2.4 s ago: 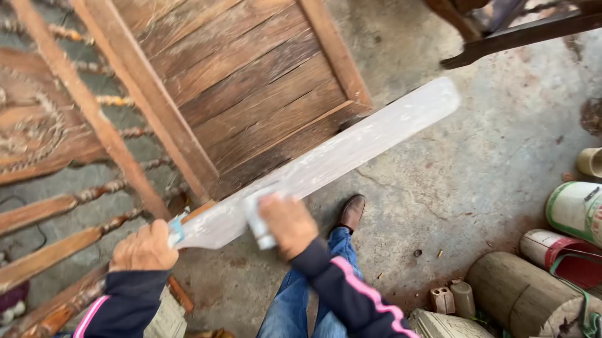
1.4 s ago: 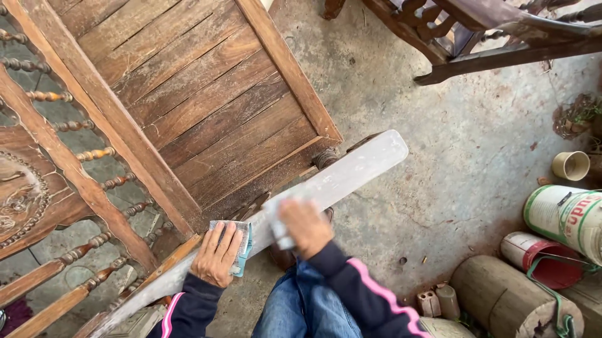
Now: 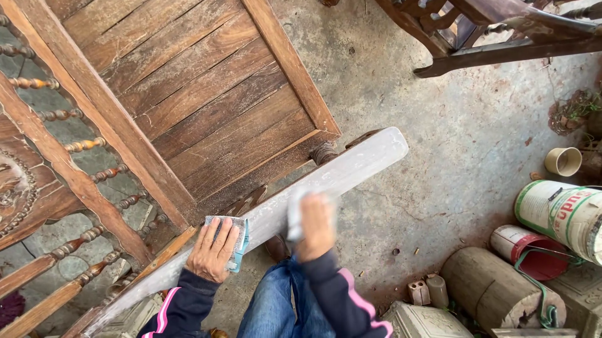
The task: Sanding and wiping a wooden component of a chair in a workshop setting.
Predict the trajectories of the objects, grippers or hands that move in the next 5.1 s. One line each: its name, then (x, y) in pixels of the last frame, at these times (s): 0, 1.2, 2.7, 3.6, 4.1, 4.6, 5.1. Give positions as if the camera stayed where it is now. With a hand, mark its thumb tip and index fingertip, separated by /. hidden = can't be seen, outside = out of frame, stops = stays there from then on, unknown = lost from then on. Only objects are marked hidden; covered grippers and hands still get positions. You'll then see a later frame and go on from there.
white folded sandpaper sheet: (305, 210) (308, 211) (272, 203) (373, 152) (384, 159) (382, 145) (372, 167)
gray and blue sandpaper pad: (228, 240) (224, 241) (229, 239) (225, 240) (224, 239) (223, 241) (256, 232)
left hand: (233, 250)/(234, 227) (225, 246)/(229, 227) (227, 250)/(234, 226) (226, 249)/(232, 227) (226, 246)/(231, 226) (223, 248)/(230, 227) (264, 237)/(266, 216)
right hand: (301, 221)/(308, 198) (303, 216)/(309, 202) (274, 215)/(269, 193) (362, 172)/(368, 148) (372, 179)/(376, 157) (370, 158)/(376, 139) (370, 187)/(368, 162)

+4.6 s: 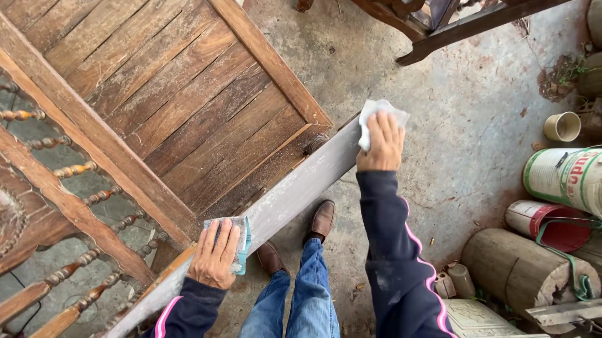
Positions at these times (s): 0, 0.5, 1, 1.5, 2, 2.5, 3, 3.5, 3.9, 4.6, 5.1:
white folded sandpaper sheet: (380, 122) (373, 144) (373, 138) (370, 137) (282, 216) (263, 218) (269, 208) (286, 181) (268, 210) (313, 182) (319, 176)
gray and blue sandpaper pad: (229, 241) (262, 228) (215, 276) (189, 296) (157, 320) (172, 280) (173, 278) (173, 274) (212, 246) (231, 236) (234, 235)
left hand: (229, 249)/(234, 226) (270, 233)/(270, 209) (227, 278)/(221, 257) (203, 292)/(192, 279) (168, 325)/(160, 304) (181, 290)/(177, 265) (182, 289)/(179, 266) (187, 287)/(180, 263) (213, 253)/(216, 231) (234, 249)/(240, 225) (235, 245)/(242, 221)
right hand: (370, 137)/(373, 117) (374, 166)/(368, 140) (368, 158)/(363, 137) (367, 161)/(361, 140) (294, 218)/(275, 200) (264, 227)/(257, 213) (283, 211)/(275, 188) (296, 190)/(281, 174) (266, 223)/(266, 201) (315, 192)/(316, 175) (316, 183)/(325, 166)

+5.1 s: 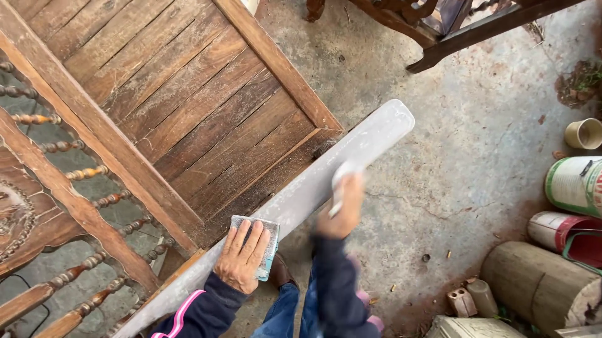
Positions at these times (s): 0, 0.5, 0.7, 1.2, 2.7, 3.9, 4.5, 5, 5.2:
white folded sandpaper sheet: (343, 184) (339, 188) (398, 139) (367, 137) (397, 141) (396, 140) (380, 160) (382, 162) (348, 206)
gray and blue sandpaper pad: (256, 244) (255, 243) (255, 244) (253, 248) (321, 215) (328, 222) (223, 304) (221, 301) (219, 301)
left hand: (257, 255)/(264, 229) (258, 255)/(266, 231) (257, 257)/(264, 232) (255, 258)/(261, 234) (333, 209)/(322, 201) (343, 230)/(340, 221) (241, 309)/(220, 290) (239, 304)/(219, 286) (242, 304)/(221, 287)
right hand: (340, 191)/(350, 174) (338, 208)/(342, 181) (388, 151)/(397, 134) (355, 156)/(363, 130) (403, 164)/(389, 143) (406, 160)/(390, 139) (392, 180)/(366, 165) (392, 179)/(371, 162) (352, 218)/(340, 193)

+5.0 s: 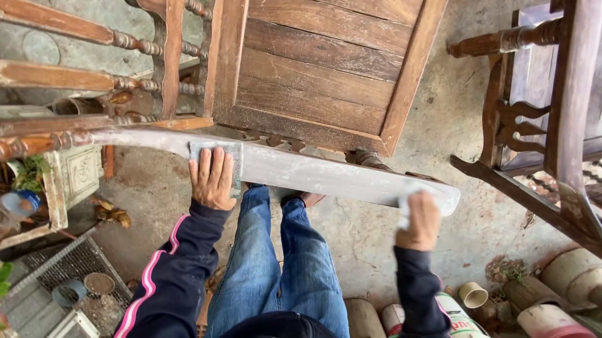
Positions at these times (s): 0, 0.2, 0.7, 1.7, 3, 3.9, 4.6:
white folded sandpaper sheet: (417, 203) (362, 203) (390, 188) (380, 224) (361, 212) (452, 230) (355, 214)
gray and blue sandpaper pad: (217, 164) (218, 163) (285, 166) (311, 183) (392, 213) (455, 211) (363, 192)
left hand: (225, 179)/(228, 155) (229, 182)/(230, 157) (273, 178)/(296, 168) (299, 193)/(316, 184) (368, 217)/(394, 221) (425, 216)/(451, 220) (342, 199)/(365, 201)
right hand: (407, 218)/(412, 196) (353, 211)/(370, 190) (374, 190)/(396, 188) (365, 221)/(391, 225) (364, 212)/(370, 198) (448, 232)/(456, 219) (360, 213)/(373, 209)

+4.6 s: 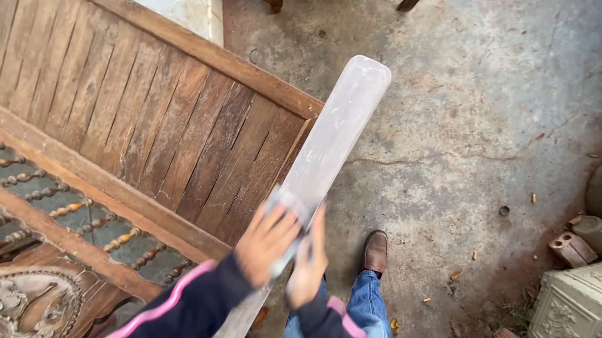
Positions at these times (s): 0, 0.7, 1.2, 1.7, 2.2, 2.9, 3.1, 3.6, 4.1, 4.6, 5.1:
white folded sandpaper sheet: (311, 239) (276, 280) (277, 270) (275, 261) (279, 247) (231, 335) (266, 282) (296, 246) (330, 179) (333, 171) (325, 202)
gray and blue sandpaper pad: (284, 223) (248, 270) (250, 253) (252, 243) (251, 247) (197, 323) (235, 271) (263, 239) (303, 160) (313, 141) (302, 180)
left hand: (285, 250)/(295, 224) (249, 287)/(261, 265) (250, 277)/(259, 252) (248, 269)/(261, 245) (241, 275)/(259, 252) outside/(209, 326) (234, 291)/(246, 268) (264, 256)/(276, 232) (310, 183)/(316, 155) (322, 165)/(324, 133) (305, 193)/(315, 169)
right hand: (307, 236)/(321, 210) (270, 283)/(280, 255) (269, 269)/(283, 243) (270, 258)/(286, 233) (268, 245)/(282, 222) outside/(238, 317) (261, 281)/(276, 254) (290, 248)/(307, 220) (325, 183)/(339, 160) (328, 174)/(340, 150) (317, 206)/(329, 186)

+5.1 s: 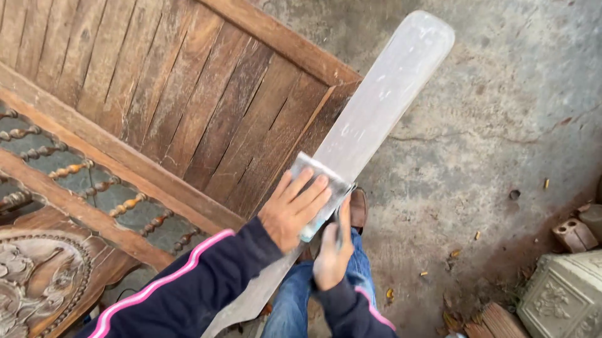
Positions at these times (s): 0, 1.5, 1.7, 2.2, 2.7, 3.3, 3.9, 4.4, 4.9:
white folded sandpaper sheet: (340, 218) (272, 290) (273, 270) (321, 199) (326, 139) (360, 76) (299, 153) (349, 70) (392, 59)
gray and blue sandpaper pad: (317, 192) (239, 272) (239, 274) (281, 223) (274, 232) (275, 230) (270, 227) (269, 231) (266, 236)
left hand: (319, 207)/(334, 181) (235, 294)/(252, 273) (234, 297)/(248, 273) (287, 242)/(295, 213) (272, 257)/(281, 222) (274, 257)/(284, 219) (268, 249)/(280, 219) (268, 251)/(279, 222) (263, 257)/(273, 229)
right hand: (332, 223)/(345, 198) (267, 294)/(283, 263) (264, 286)/(269, 260) (318, 224)/(311, 189) (338, 156)/(324, 127) (357, 107)/(352, 60) (313, 166)/(291, 144) (351, 91)/(339, 55) (377, 83)/(377, 50)

